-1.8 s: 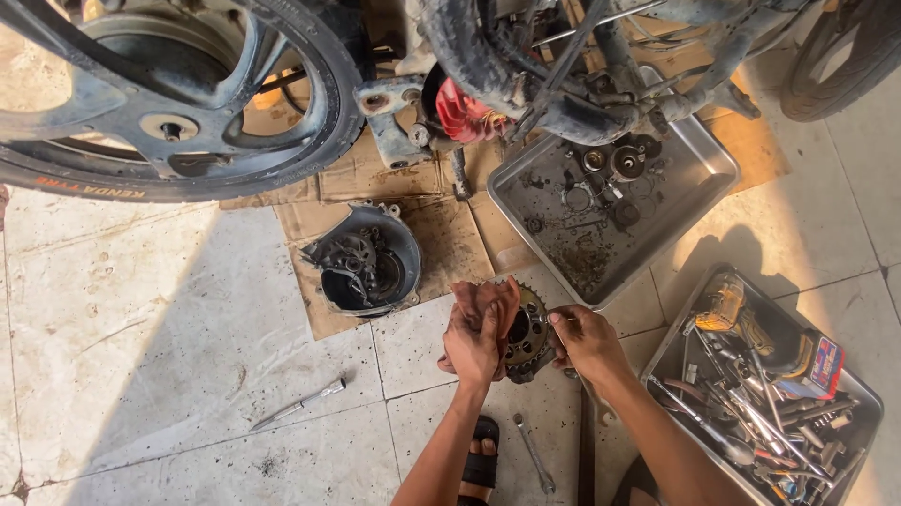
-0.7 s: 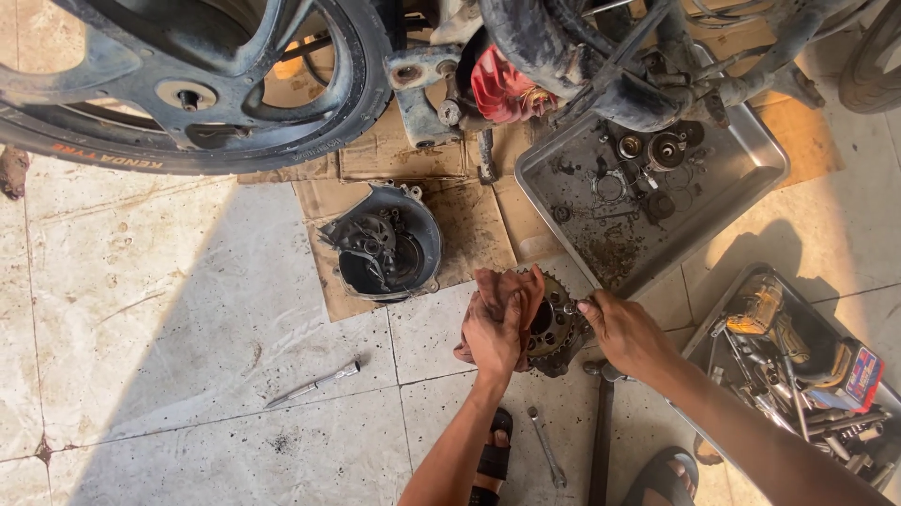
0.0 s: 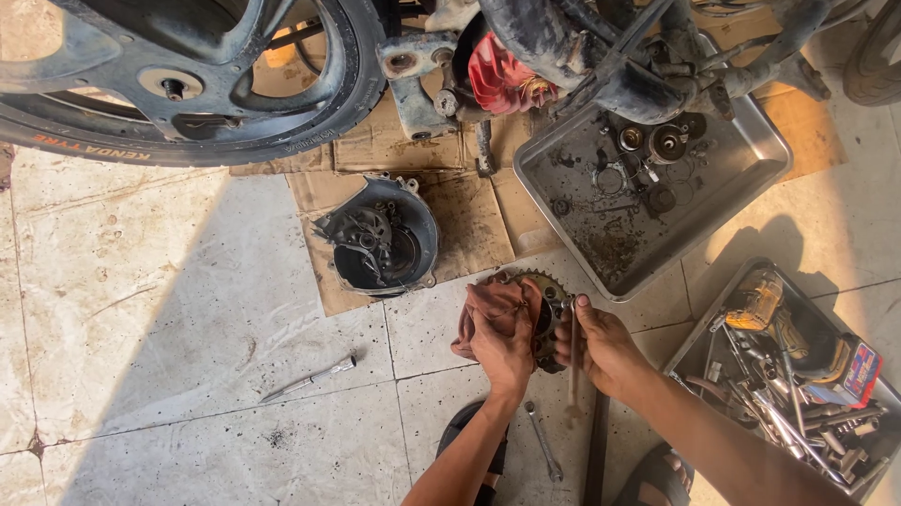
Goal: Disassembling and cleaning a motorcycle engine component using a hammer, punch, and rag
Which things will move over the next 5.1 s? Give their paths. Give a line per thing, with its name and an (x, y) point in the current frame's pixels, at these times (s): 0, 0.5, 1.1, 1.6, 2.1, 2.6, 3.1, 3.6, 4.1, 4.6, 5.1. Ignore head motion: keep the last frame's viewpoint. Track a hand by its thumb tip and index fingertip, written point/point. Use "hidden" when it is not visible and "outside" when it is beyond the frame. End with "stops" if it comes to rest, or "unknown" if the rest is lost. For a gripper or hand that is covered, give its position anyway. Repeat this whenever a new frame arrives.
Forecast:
large silver combination wrench: (574, 360) (620, 268) (649, 308) (648, 319) (657, 320) (643, 325) (644, 348) (626, 370) (643, 317) (621, 383) (618, 273)
reddish-brown rag: (496, 309) (509, 307) (511, 304) (512, 308) (525, 311) stops
toothed sprocket and hub assembly: (532, 318) (543, 321) (549, 320) (542, 326) (547, 327) (546, 332) (552, 334) stops
left hand: (528, 298)/(497, 304) (534, 301)/(507, 301) (537, 304)/(510, 301) (531, 298)/(510, 306) (520, 305)/(505, 318) (519, 313)/(508, 294) (528, 309)/(517, 315) (531, 311)/(518, 315) (534, 316)/(518, 316) stops
right hand: (583, 293)/(567, 322) (570, 337)/(600, 308) (589, 322)/(602, 320) (583, 318)/(602, 323) (598, 326)/(608, 322) (593, 335)/(633, 325) (604, 331)/(603, 316) (599, 329)/(603, 359) (595, 312)/(618, 328) (604, 324)/(595, 354) (597, 355)/(619, 323)

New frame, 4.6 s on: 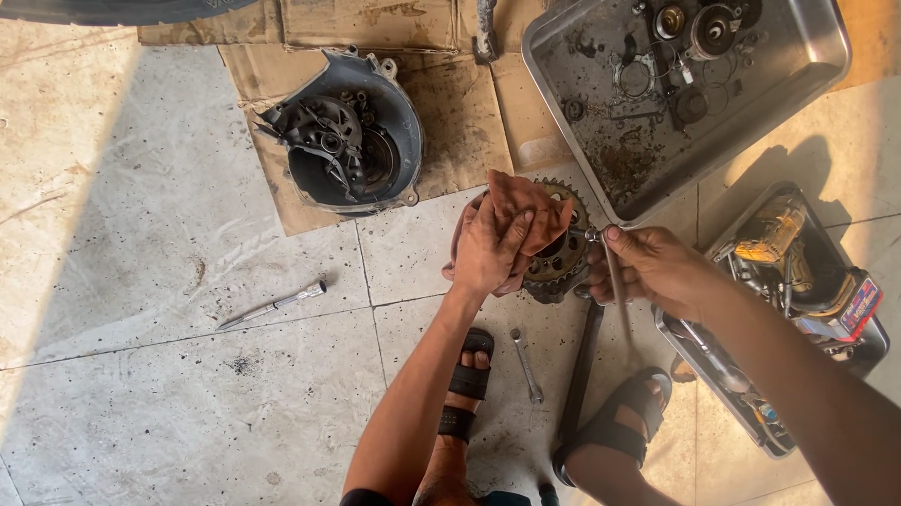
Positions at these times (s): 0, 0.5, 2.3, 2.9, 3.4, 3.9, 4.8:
large silver combination wrench: (618, 292) (636, 171) hidden (635, 288) (612, 318) (609, 299) (593, 275)
reddish-brown rag: (522, 218) (525, 218) (505, 325) (503, 242) (497, 225) stops
toothed sprocket and hub assembly: (549, 238) (553, 238) hidden (528, 260) (530, 240) stops
left hand: (534, 217)/(514, 219) (535, 219)/(515, 221) (513, 278)/(515, 283) (498, 241)/(481, 253) (491, 216)/(482, 238) stops
right hand: (610, 229)/(594, 261) (599, 262)/(626, 228) (548, 279)/(540, 270) (600, 274)/(595, 254) (576, 287)/(580, 277) (568, 257)/(576, 263) (561, 277)/(550, 260)

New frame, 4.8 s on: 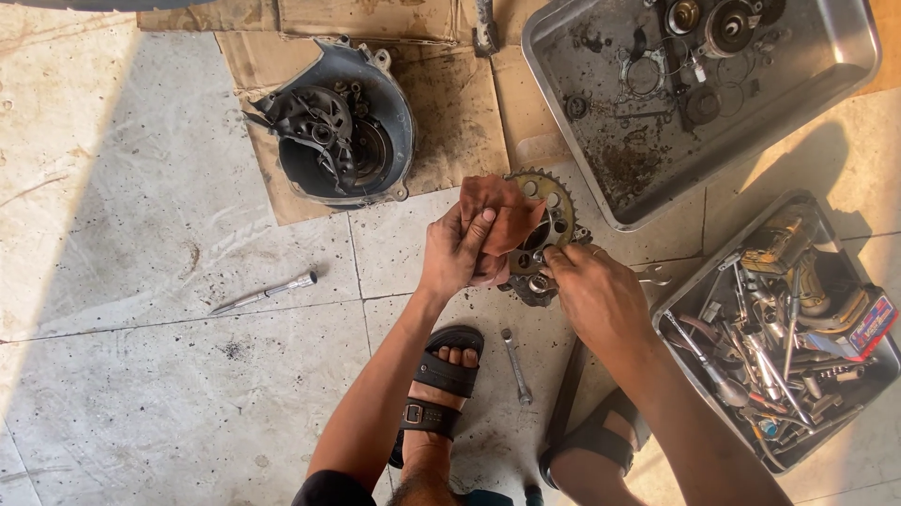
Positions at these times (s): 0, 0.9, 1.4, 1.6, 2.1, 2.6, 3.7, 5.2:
large silver combination wrench: (602, 280) (609, 281) (610, 293) (619, 285) (612, 285) (602, 272) (586, 271) (603, 269)
reddish-brown rag: (498, 216) (499, 218) (498, 220) (501, 219) (495, 214) (494, 210) (488, 217) (515, 195)
left hand: (493, 211)/(485, 232) (498, 216)/(488, 224) (498, 218)/(489, 223) (498, 217)/(489, 222) (496, 214)/(487, 219) (494, 209)/(484, 218) (483, 213)/(478, 227) (540, 176)/(539, 186)
right hand: (568, 280)/(556, 261) (560, 281)/(563, 252) (563, 275)/(571, 258) (571, 276)/(570, 254) (555, 276)/(561, 249) (551, 269)/(561, 249) (543, 257)/(555, 255) (548, 245)/(559, 261)

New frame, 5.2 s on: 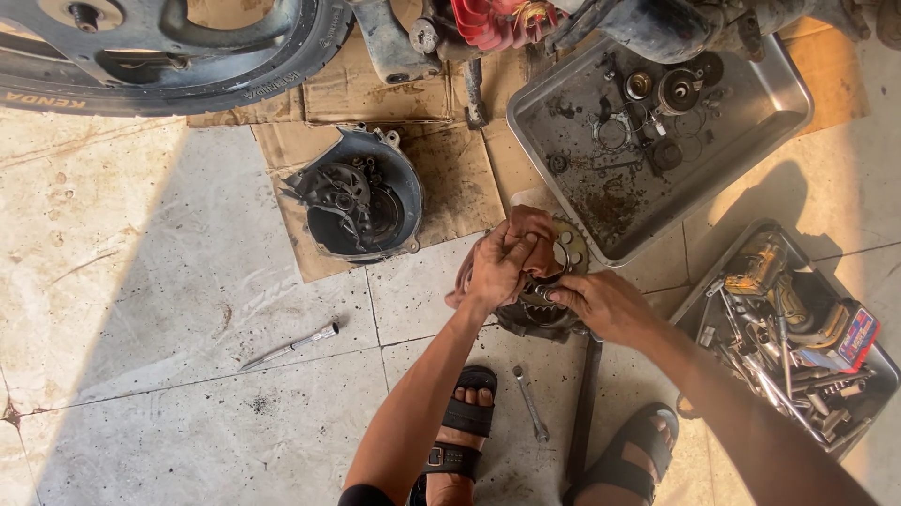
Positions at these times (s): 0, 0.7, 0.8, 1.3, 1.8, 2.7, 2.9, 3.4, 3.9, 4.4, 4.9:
large silver combination wrench: (605, 309) (609, 294) (603, 280) (583, 317) (598, 320) (531, 349) (578, 335) (590, 321) (572, 341) (583, 259) (585, 341)
reddish-brown rag: (518, 246) (512, 255) (510, 259) (499, 255) (504, 255) (504, 262) (501, 260) (501, 263) (501, 263) (497, 262) (510, 264)
left hand: (540, 228)/(539, 236) (542, 255)/(524, 245) (546, 255)/(523, 241) (503, 251)/(498, 257) (515, 247)/(504, 253) (512, 258)/(504, 254) (504, 253)/(493, 238) (509, 260)/(496, 242) (508, 268)/(478, 245) (500, 266)/(497, 265) (514, 260)/(501, 248)
right hand: (552, 290)/(564, 304) (560, 294)/(565, 297) (561, 303)/(564, 302) (546, 286)/(555, 311) (562, 290)/(566, 311) (565, 296)/(543, 313) (558, 294)/(556, 326) (551, 295)/(563, 323) (557, 307)/(546, 330) (543, 303)/(553, 300) (558, 305)/(559, 333)

